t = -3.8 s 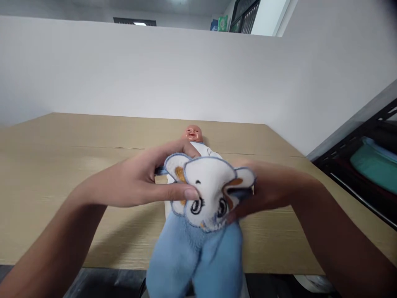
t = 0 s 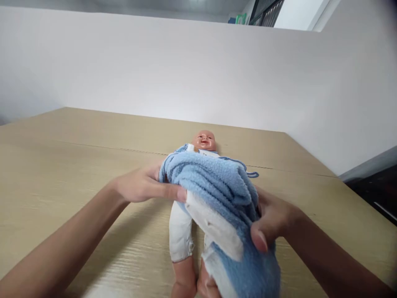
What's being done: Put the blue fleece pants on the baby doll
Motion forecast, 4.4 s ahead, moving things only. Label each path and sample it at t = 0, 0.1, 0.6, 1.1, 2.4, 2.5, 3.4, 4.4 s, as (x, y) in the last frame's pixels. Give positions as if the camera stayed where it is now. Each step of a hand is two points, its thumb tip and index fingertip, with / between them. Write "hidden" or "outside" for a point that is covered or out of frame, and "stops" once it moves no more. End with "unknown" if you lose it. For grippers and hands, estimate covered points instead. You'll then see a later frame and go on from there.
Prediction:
blue fleece pants: (217, 207) (218, 219) (202, 249) (200, 212) (195, 255) (195, 241) (206, 259) (222, 245)
left hand: (196, 203)/(195, 191) (197, 212)/(207, 198) (201, 253)/(194, 243) (192, 203)/(189, 203) (170, 243)/(170, 224) (171, 232)/(174, 218) (208, 237)/(205, 216) (218, 249)/(215, 242)
right hand: (259, 261)/(197, 186) (262, 257)/(204, 189) (203, 271)/(197, 247) (201, 203)/(208, 206) (203, 256)/(196, 249) (201, 246)/(197, 239) (229, 246)/(225, 243) (233, 211)/(221, 212)

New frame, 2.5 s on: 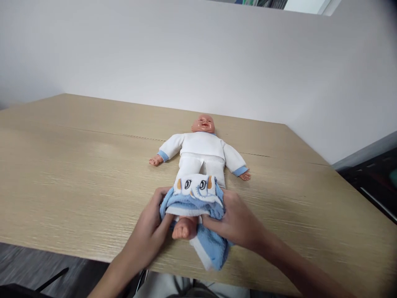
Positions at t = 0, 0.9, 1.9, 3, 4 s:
blue fleece pants: (197, 211) (207, 223) (220, 213) (220, 204) (208, 233)
left hand: (175, 203)/(177, 193) (209, 205)/(206, 191) (218, 213)/(215, 211) (210, 204)/(220, 196) (214, 225)/(217, 196)
right hand: (202, 215)/(199, 210) (227, 214)/(223, 214) (232, 187)/(220, 190) (242, 196)/(219, 190) (233, 236)/(232, 220)

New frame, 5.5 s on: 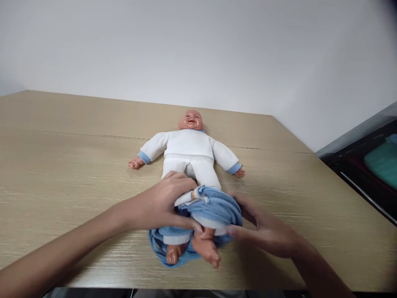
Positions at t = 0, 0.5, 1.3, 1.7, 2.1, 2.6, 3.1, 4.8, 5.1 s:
blue fleece pants: (200, 219) (193, 199) (194, 196) (193, 191) (190, 187) (187, 185) (189, 188) stops
baby doll: (190, 162) (190, 162) (191, 168) stops
left hand: (204, 230)/(199, 202) (173, 181)/(169, 184) (170, 174)/(173, 168) (170, 166)/(168, 170) (171, 151)/(170, 155) (182, 147)/(177, 140) (170, 153)/(169, 159) unknown
right hand: (227, 225)/(221, 209) (216, 173)/(211, 177) (215, 170)/(211, 174) (217, 167)/(216, 171) (214, 157)/(213, 163) (198, 150)/(200, 152) (210, 149)/(205, 151) (218, 168)/(216, 166) (218, 156)/(218, 160)

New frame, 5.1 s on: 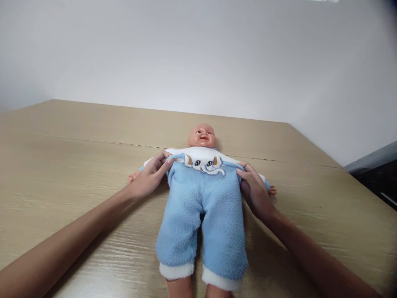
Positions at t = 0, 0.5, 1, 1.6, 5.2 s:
blue fleece pants: (202, 207) (200, 203) (199, 204) (199, 201) (197, 198)
left hand: (176, 159)/(173, 166) (177, 160)/(180, 166) (178, 155)/(177, 164) (168, 161)/(167, 161) (194, 148)/(194, 149)
right hand: (234, 170)/(234, 174) (232, 167)/(224, 165) (233, 164)/(234, 172) (184, 149)/(185, 147) (191, 147)/(194, 146)

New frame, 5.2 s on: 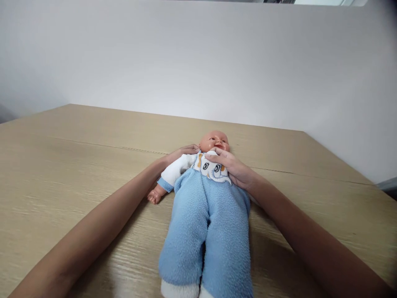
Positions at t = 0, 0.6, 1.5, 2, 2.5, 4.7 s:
left hand: (205, 157)/(204, 158) (194, 163)/(191, 159) (190, 157)/(188, 155) (240, 171)/(237, 167) (247, 175)/(254, 165) (225, 159)/(230, 155)
right hand: (202, 157)/(205, 155) (213, 161)/(217, 167) (244, 176)/(241, 168) (275, 205)/(277, 188) (252, 165)/(262, 156) (249, 177)/(244, 167)

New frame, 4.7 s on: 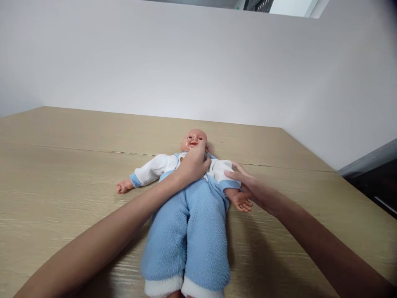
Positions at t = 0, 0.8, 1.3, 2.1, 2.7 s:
left hand: (206, 157)/(211, 153) (219, 159)/(218, 157) (226, 183)/(217, 181) (238, 184)/(233, 168) (228, 169)/(224, 164)
right hand: (227, 172)/(224, 163) (247, 188)/(248, 178) (227, 186)/(226, 193) (246, 192)/(248, 176) (237, 192)/(237, 175)

